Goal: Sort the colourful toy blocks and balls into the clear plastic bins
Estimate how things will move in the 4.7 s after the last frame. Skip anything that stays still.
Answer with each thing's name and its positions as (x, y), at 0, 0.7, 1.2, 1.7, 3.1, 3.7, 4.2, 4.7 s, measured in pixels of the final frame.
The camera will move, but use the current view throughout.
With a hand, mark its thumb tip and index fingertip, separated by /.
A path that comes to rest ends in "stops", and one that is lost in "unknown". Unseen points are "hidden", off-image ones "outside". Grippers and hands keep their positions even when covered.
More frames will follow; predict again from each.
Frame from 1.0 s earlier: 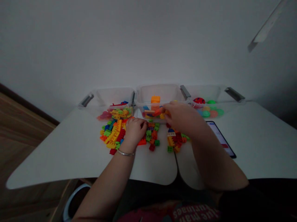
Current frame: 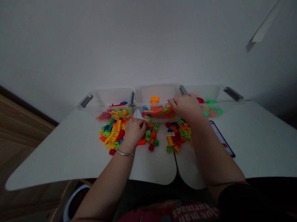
right hand: (169, 100)/(173, 105) (165, 106)/(163, 107) (153, 132)/(151, 132) (153, 130)/(149, 130) (160, 107)/(159, 102) (154, 128)/(152, 130) (154, 133)/(152, 137) (155, 129)/(153, 131)

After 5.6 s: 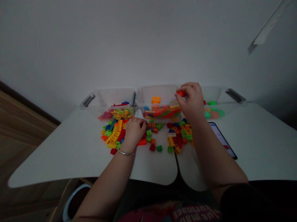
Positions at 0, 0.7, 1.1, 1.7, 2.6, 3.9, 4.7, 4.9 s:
right hand: (178, 94)/(175, 90) (169, 101)/(168, 104) (155, 113)/(154, 112) (154, 128)/(152, 129) (156, 128)/(154, 130) (165, 106)/(166, 106) (156, 124)/(154, 125) (160, 125)/(157, 125)

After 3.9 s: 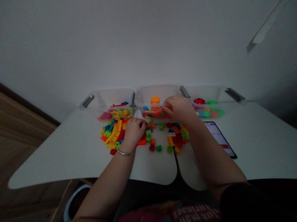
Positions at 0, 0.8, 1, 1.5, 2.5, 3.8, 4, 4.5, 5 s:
right hand: (164, 106)/(165, 105) (155, 124)/(153, 125) (159, 125)/(157, 125) (159, 124)/(156, 127) (154, 126)/(151, 126) (170, 101)/(166, 101) (169, 101)/(167, 103) (153, 117)/(152, 118) (154, 129)/(153, 129)

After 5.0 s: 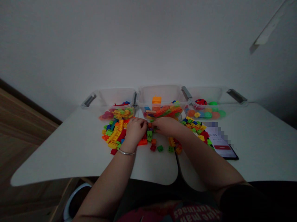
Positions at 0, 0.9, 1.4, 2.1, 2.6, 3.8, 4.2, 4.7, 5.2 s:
right hand: (155, 129)/(154, 129) (158, 129)/(155, 129) (170, 102)/(162, 100) (168, 103)/(168, 107) (174, 97)/(167, 100) (154, 128)/(151, 127) (156, 124)/(154, 125) (161, 124)/(159, 127) (163, 123)/(160, 126)

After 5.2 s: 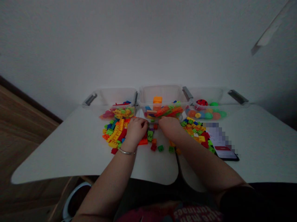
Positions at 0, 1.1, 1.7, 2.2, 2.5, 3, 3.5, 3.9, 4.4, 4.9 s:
small red block: hidden (154, 126) (154, 126) (154, 126) (154, 126) hidden hidden hidden (171, 106) hidden
right hand: (163, 123)/(161, 126) (166, 112)/(161, 112) (168, 104)/(165, 101) (168, 109)/(165, 97) (167, 108)/(161, 97) (154, 128)/(152, 129) (156, 127)/(154, 130) (157, 126)/(154, 129) (168, 109)/(162, 105) (171, 100)/(168, 100)

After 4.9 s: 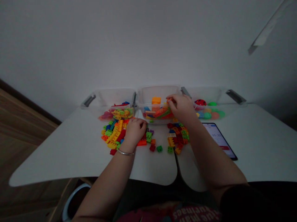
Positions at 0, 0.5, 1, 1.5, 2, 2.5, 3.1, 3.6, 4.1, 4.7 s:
small purple block: (152, 131) (152, 131) (152, 131) (152, 131) hidden hidden (155, 127) (169, 100) hidden hidden
right hand: (169, 101)/(166, 100) (168, 102)/(168, 106) (169, 102)/(166, 102) (165, 104)/(159, 104) (153, 130)/(149, 132) (154, 133)/(152, 132) (155, 130)/(152, 130) (167, 102)/(166, 99) (169, 102)/(168, 103) (170, 101)/(169, 103)

